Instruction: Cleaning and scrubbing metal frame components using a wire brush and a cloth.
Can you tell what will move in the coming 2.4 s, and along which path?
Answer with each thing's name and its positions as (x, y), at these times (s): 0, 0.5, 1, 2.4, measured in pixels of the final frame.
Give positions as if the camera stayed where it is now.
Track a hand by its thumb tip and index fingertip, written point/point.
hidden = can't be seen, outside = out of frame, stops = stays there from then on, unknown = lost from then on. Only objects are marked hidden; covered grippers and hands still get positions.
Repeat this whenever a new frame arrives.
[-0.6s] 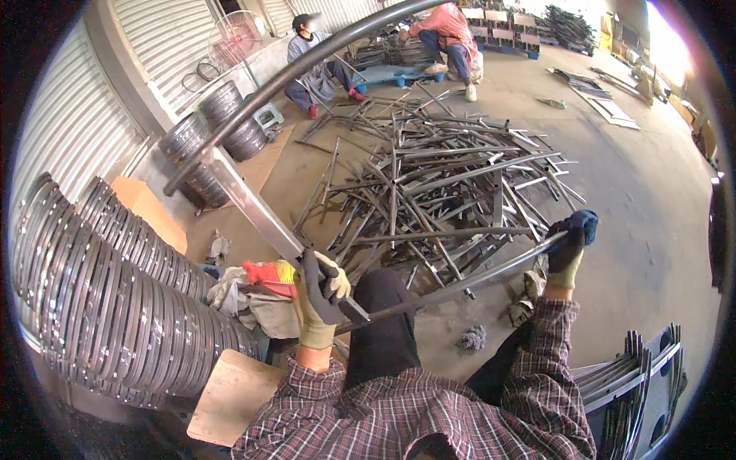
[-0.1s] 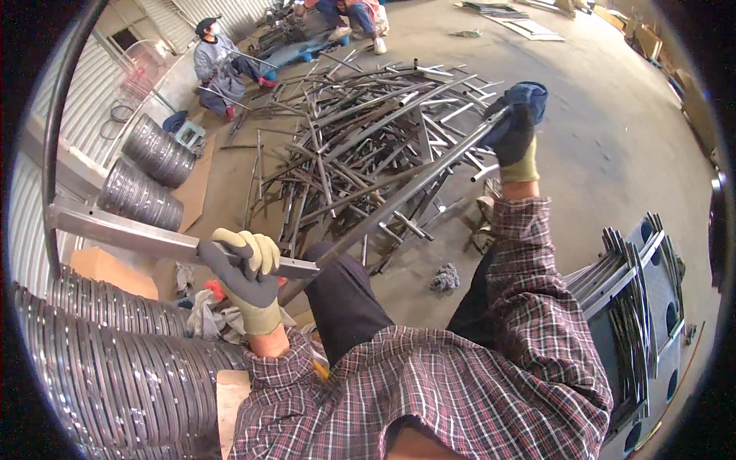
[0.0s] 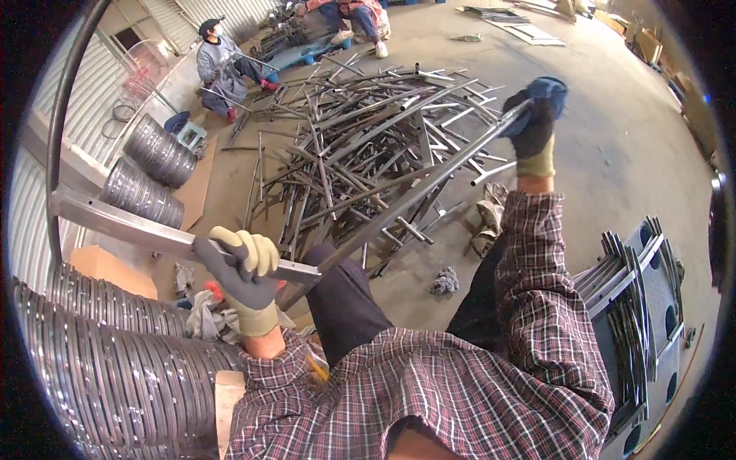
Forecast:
H-shaped metal tube frame: (190, 246) (230, 176) (259, 189) (482, 193)
blue cloth: (541, 99) (414, 178) (419, 203) (539, 281)
left hand: (195, 244)/(235, 253) (248, 163)/(294, 171) (295, 179)/(328, 188) (481, 197)/(487, 223)
right hand: (542, 101)/(529, 91) (404, 176)/(396, 171) (411, 200)/(404, 189) (537, 300)/(560, 266)

